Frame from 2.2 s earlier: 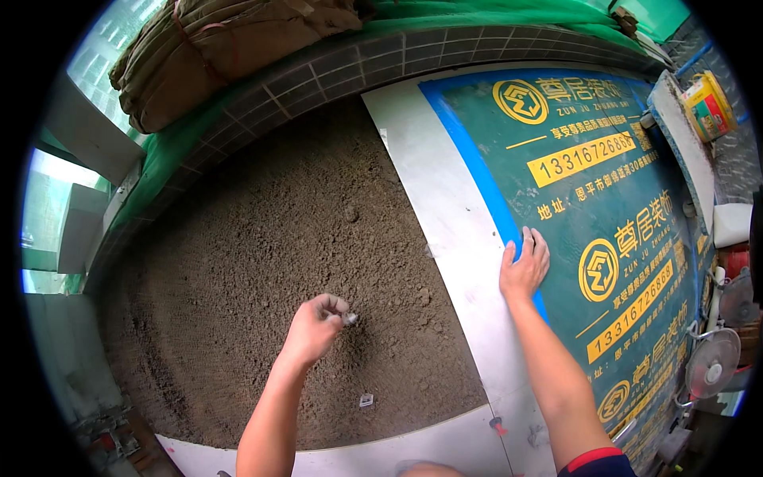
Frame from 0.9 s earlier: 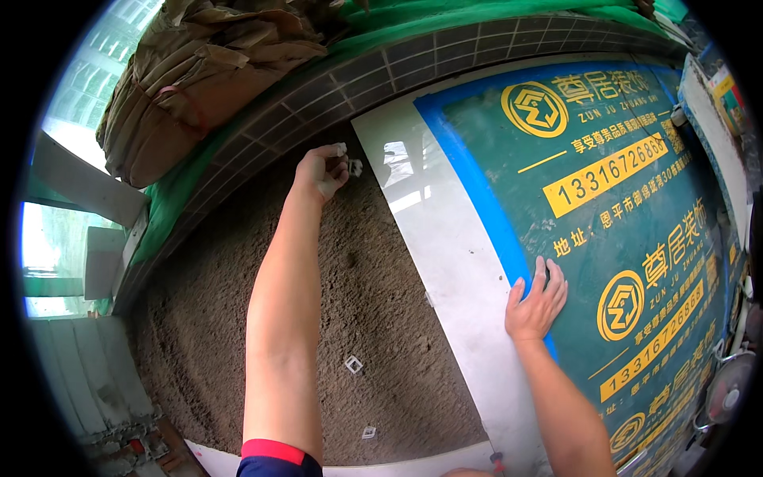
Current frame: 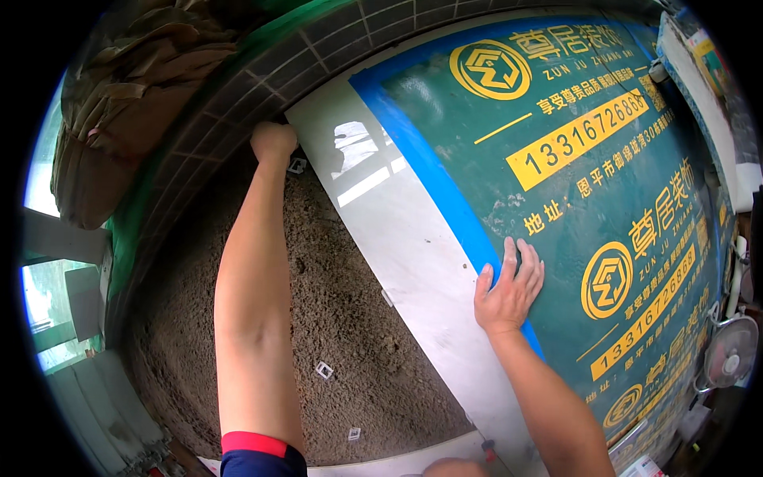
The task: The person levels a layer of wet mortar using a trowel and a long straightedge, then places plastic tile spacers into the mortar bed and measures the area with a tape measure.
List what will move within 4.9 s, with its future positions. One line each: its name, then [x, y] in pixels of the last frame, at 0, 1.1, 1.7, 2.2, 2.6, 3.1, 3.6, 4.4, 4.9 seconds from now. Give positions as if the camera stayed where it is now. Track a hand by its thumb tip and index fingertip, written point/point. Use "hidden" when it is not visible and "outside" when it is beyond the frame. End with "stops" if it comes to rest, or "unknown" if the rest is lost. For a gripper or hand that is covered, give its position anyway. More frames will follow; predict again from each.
clear plastic tile spacer clip: [354, 434] [354, 434] [354, 434] [354, 434] [354, 434] [354, 434] [354, 434] [317, 461] [345, 462]
clear plastic tile spacer clip: [297, 166] [289, 160] [404, 454] [421, 471] [453, 434] [452, 426] [447, 427] [443, 442] [443, 442]
left hand: [287, 128]/[284, 136] [296, 163]/[289, 162] [402, 457]/[397, 452] outside/[413, 472] outside outside [387, 464]/[385, 460] [319, 460]/[319, 457] [345, 465]/[344, 458]

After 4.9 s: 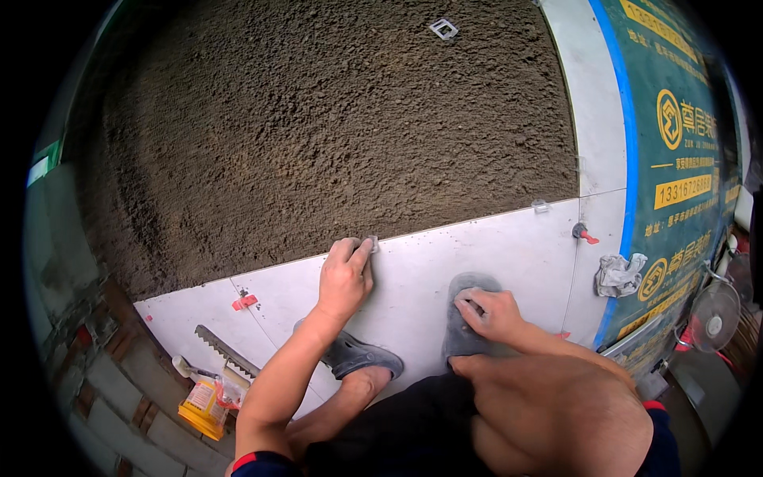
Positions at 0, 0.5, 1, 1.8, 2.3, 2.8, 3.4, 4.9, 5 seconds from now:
clear plastic tile spacer clip: [444, 29] [444, 29] [444, 29] [444, 29] [423, 14] [208, 276] [246, 267] hidden hidden
left hand: [363, 258]/[369, 240] [357, 259]/[374, 240] [360, 260]/[372, 241] [380, 103]/[388, 83] [413, 23]/[409, 13] [207, 278]/[205, 272] [252, 273]/[249, 268] [317, 359]/[318, 359] [327, 375]/[328, 375]
right hand: [461, 304]/[461, 301] [459, 302]/[461, 300] [458, 302]/[460, 301] [456, 307]/[457, 303] [456, 304]/[458, 300] [472, 293]/[473, 292] [482, 285]/[482, 286] [450, 273]/[449, 255] [441, 257]/[440, 238]

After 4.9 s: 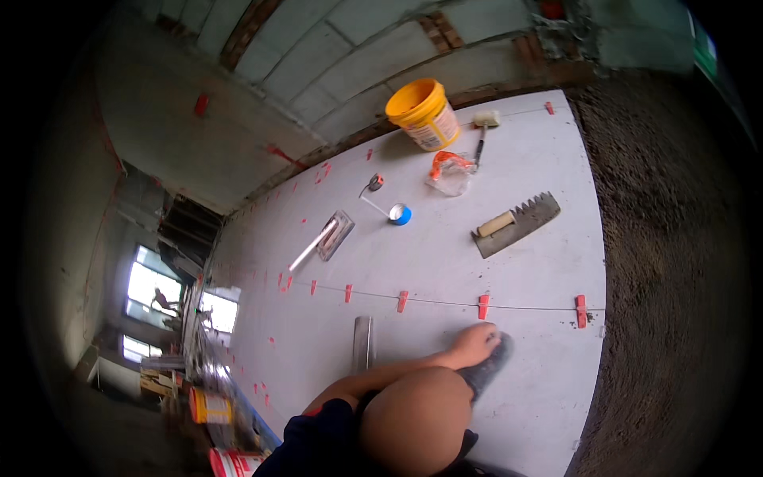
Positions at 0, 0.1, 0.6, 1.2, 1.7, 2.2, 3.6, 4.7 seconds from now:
orange tape measure: [377, 181] [377, 181] [377, 181] [377, 181] [396, 221] [420, 274] [448, 339] [445, 313]
left hand: [497, 342]/[494, 339] [467, 331]/[464, 328] [364, 250]/[358, 251] [402, 219]/[400, 220] [402, 222]/[402, 222] [403, 293]/[412, 295] [443, 332]/[435, 335] [460, 310]/[450, 317]
right hand: [529, 470]/[537, 468] [540, 465]/[548, 464] [550, 475]/outside outside outside [478, 371]/[483, 375] [620, 354]/[606, 350] [587, 347]/[579, 347]

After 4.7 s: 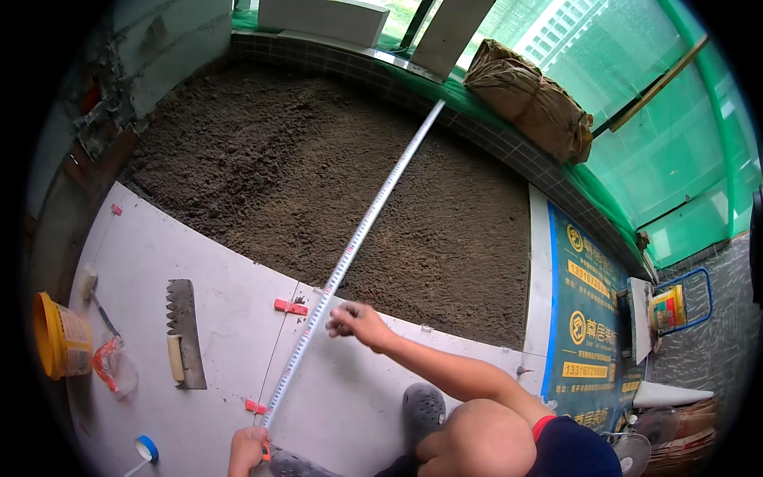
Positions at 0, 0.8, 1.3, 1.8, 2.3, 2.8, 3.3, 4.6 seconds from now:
orange tape measure: [263, 451] [255, 454] [265, 445] [270, 438] [271, 436] [272, 436] [262, 419] [272, 402]
left hand: [260, 430]/[267, 442] [248, 434]/[255, 446] [259, 420]/[265, 432] [263, 413]/[270, 421] [264, 413]/[270, 422] [264, 412]/[270, 421] [265, 410]/[267, 417] [272, 396]/[270, 403]
right hand: [336, 310]/[332, 318] [355, 381]/[355, 388] [365, 385]/[365, 391] [365, 386]/[366, 393] [365, 385]/[367, 393] [367, 385]/[369, 394] [368, 384]/[367, 394] [360, 391]/[359, 398]

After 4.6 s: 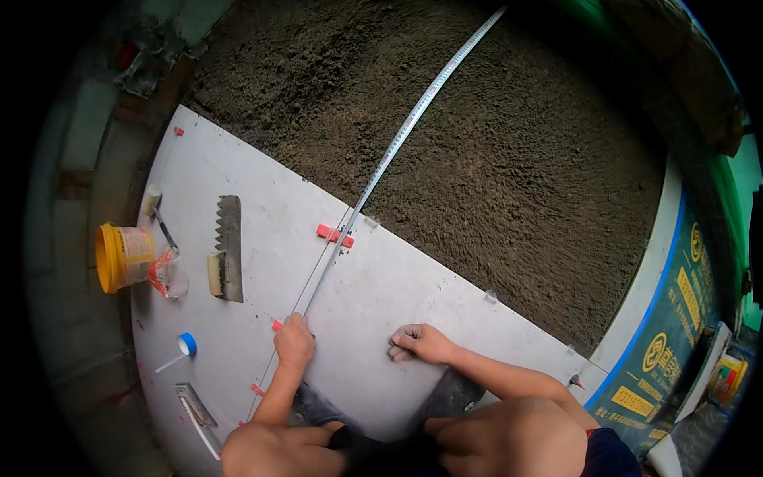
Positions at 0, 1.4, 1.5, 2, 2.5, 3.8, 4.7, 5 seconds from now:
orange tape measure: [300, 327] [518, 349] [518, 376] [473, 440] [509, 433] [514, 425] [495, 443] [503, 437]
left hand: [304, 319]/[301, 325] [526, 323]/[523, 324] [538, 342]/[535, 344] [571, 353]/[562, 350] [501, 361]/[489, 355] [499, 346]/[492, 348] [509, 370]/[504, 365] [505, 380]/[501, 372]
right hand: [394, 339]/[391, 344] [515, 358]/[526, 326] [508, 387]/[524, 358] [463, 442]/[476, 435] [501, 433]/[507, 425] [509, 420]/[511, 419] [486, 440]/[500, 436] [495, 438]/[511, 433]

